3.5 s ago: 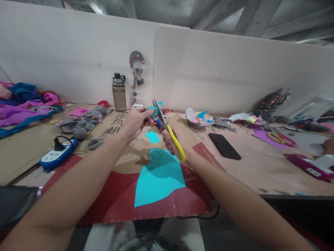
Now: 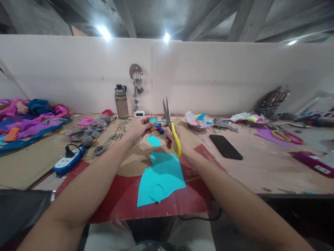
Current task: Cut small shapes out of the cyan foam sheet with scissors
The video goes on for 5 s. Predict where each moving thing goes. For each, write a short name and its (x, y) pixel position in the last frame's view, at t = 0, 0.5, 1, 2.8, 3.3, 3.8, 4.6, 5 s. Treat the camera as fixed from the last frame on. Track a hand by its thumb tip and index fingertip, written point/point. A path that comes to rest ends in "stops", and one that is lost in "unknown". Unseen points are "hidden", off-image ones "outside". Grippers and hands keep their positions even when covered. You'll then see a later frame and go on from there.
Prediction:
scissors with yellow and red handles: (170, 127) (166, 129) (166, 130) (177, 126) (179, 127) (173, 129) (162, 132) (162, 132)
small cyan foam cutout: (153, 122) (151, 119) (153, 119) (163, 129) (165, 127) (151, 120) stops
left hand: (159, 122)/(156, 120) (157, 119)/(151, 119) (157, 119)/(153, 119) (166, 131)/(161, 133) (169, 129)/(164, 130) (154, 121)/(149, 121) stops
right hand: (164, 127)/(162, 129) (159, 132)/(161, 134) (161, 133)/(161, 135) (165, 128)/(170, 122) (166, 127)/(169, 125) unknown

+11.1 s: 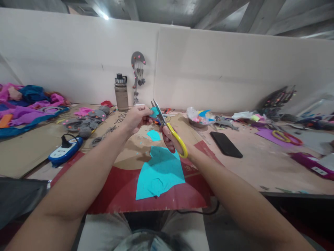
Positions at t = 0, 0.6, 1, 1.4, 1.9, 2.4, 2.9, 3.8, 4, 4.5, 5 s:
scissors with yellow and red handles: (165, 123) (167, 123) (168, 122) (172, 120) (179, 118) (165, 125) (163, 125) (164, 124) (165, 124) stops
small cyan foam cutout: (155, 112) (158, 112) (157, 112) (153, 111) (164, 122) (153, 111) (153, 112) (153, 111) (155, 111) (157, 112) (159, 112)
left hand: (158, 112)/(148, 115) (162, 116)/(156, 119) (160, 115)/(151, 117) (156, 116)/(149, 114) (164, 122)/(159, 122) (154, 110)/(148, 112) (155, 111)/(149, 113) (157, 111)/(150, 113) (158, 112)/(151, 114) (159, 114)/(153, 117) (161, 116)/(157, 119)
right hand: (161, 125)/(163, 132) (164, 125)/(164, 131) (162, 122)/(163, 131) (166, 119)/(168, 127) (164, 122)/(170, 118) (158, 128)/(164, 132) (160, 128)/(161, 134) (160, 127)/(162, 133) (160, 124)/(164, 132) stops

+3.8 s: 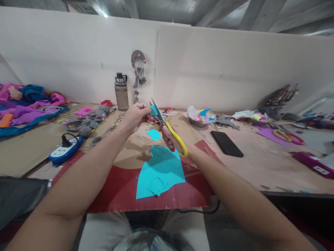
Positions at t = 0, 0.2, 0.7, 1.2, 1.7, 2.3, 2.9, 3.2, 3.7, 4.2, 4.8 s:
left hand: (157, 110)/(150, 112) (158, 111)/(151, 113) (160, 113)/(153, 116) (162, 115)/(157, 118) (156, 110)/(148, 110) (153, 110)/(146, 112) (154, 112)/(145, 113) (154, 112)/(145, 113) (155, 112)/(145, 113) (155, 109)/(146, 112) (158, 111)/(150, 114)

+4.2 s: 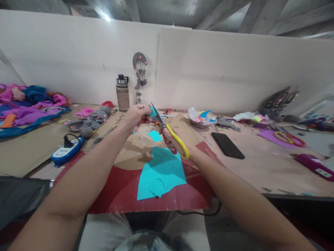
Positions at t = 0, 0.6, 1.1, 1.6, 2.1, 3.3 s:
left hand: (156, 111)/(148, 113) (159, 112)/(151, 115) (160, 115)/(155, 118) (159, 114)/(150, 114) stops

